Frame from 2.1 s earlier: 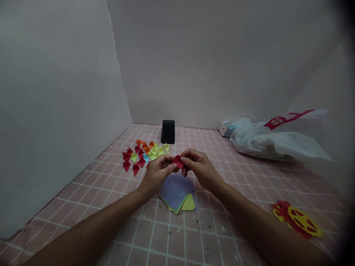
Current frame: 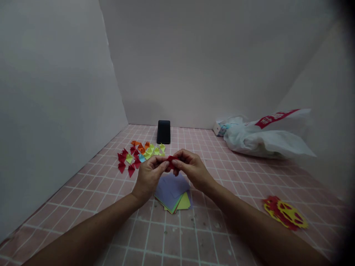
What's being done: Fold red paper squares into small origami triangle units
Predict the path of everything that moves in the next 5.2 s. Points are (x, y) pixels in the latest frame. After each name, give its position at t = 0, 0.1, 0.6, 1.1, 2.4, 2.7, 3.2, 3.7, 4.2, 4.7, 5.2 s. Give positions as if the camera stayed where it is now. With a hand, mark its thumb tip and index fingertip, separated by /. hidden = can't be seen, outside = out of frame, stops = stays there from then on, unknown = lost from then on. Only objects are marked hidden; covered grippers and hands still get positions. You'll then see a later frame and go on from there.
left hand: (170, 162)/(169, 160) (170, 162)/(169, 161) (171, 163)/(170, 162) (171, 163)/(170, 162) (172, 164)/(170, 159) (172, 165)/(170, 162) (172, 165)/(167, 163) (170, 162)/(166, 161) (170, 163)/(169, 165) (171, 164)/(169, 166) (167, 160)/(166, 167)
right hand: (171, 161)/(173, 162) (171, 161)/(173, 162) (171, 162)/(174, 164) (174, 160)/(175, 165) (174, 160)/(174, 154) (174, 158)/(174, 155) (172, 164)/(174, 165) (173, 161)/(173, 162) (173, 163)/(174, 165) (171, 162)/(173, 167) (167, 167)/(171, 171)

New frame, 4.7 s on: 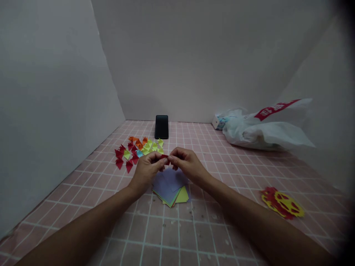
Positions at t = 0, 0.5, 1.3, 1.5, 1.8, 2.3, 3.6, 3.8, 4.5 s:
left hand: (169, 159)/(167, 161) (164, 155)/(163, 162) (165, 155)/(164, 158) (169, 158)/(167, 157) (168, 158)/(167, 159) (168, 157)/(166, 153) (168, 159)/(166, 160) (167, 158)/(165, 159) (166, 157)/(161, 155)
right hand: (168, 157)/(171, 162) (165, 162)/(169, 166) (168, 158)/(170, 165) (170, 156)/(172, 161) (171, 155)/(171, 160) (170, 156)/(171, 161) (169, 161)/(170, 166) (169, 159)/(171, 167) (165, 162)/(169, 171)

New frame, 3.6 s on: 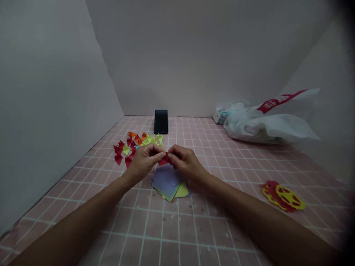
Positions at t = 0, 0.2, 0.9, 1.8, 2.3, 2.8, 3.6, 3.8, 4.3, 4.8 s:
small folded red paper: (164, 160) (165, 159) (163, 159) (163, 159) (165, 154) (167, 152) (166, 151) (167, 153) stops
left hand: (167, 154)/(165, 155) (166, 153)/(164, 154) (165, 152)/(159, 150) (165, 153)/(159, 151) (163, 150)/(162, 158) (171, 155)/(168, 160) (168, 155)/(165, 160) (170, 158)/(166, 163) (167, 153)/(163, 150) (167, 153)/(164, 149)
right hand: (168, 156)/(169, 161) (168, 154)/(170, 162) (164, 157)/(168, 166) (163, 158)/(165, 166) (165, 156)/(166, 163) (169, 152)/(172, 159) (167, 153)/(170, 158) (168, 153)/(170, 157) (169, 150)/(171, 152) (171, 150)/(172, 148)

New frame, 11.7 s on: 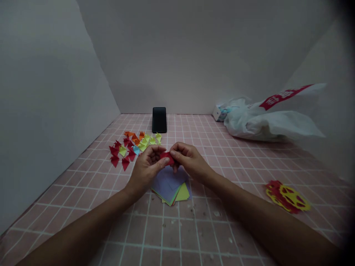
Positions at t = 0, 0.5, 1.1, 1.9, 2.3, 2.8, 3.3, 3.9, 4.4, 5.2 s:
small folded red paper: (168, 157) (166, 154) (165, 153) (166, 151) (166, 153) (165, 153) (163, 151) (164, 152) stops
left hand: (169, 159)/(165, 151) (167, 158)/(163, 150) (164, 157)/(164, 155) (163, 154)/(164, 157) (164, 155)/(163, 157) (165, 157)/(162, 159) (162, 154)/(160, 156) (162, 155)/(160, 157) (164, 157)/(160, 157) (164, 154)/(159, 149)
right hand: (169, 152)/(172, 156) (170, 152)/(171, 148) (168, 156)/(169, 154) (169, 152)/(171, 154) (166, 155)/(170, 155) (168, 152)/(172, 157) (166, 156)/(170, 153) (164, 156)/(170, 161) (165, 157)/(170, 161) (166, 155)/(172, 160)

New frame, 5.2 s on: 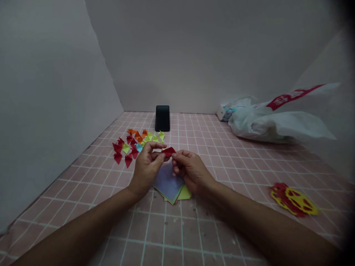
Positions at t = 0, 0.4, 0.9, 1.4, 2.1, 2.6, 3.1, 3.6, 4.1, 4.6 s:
small folded red paper: (169, 151) (171, 149) (168, 151) (169, 152) (169, 155) (170, 158) (169, 158) (170, 159) (169, 156) (167, 154)
left hand: (167, 153)/(163, 147) (166, 150)/(159, 146) (169, 154)/(161, 145) (171, 154)/(167, 150) (171, 155)/(168, 154) (171, 155)/(170, 156) (171, 154)/(169, 156) (173, 155)/(171, 155) (171, 151)/(169, 153) (169, 150)/(168, 153)
right hand: (170, 154)/(175, 159) (172, 152)/(177, 157) (170, 155)/(175, 158) (170, 155)/(175, 158) (175, 155)/(173, 156) (174, 157)/(170, 160) (172, 158)/(166, 161) (174, 156)/(168, 161) (172, 153)/(173, 157) (172, 157)/(171, 157)

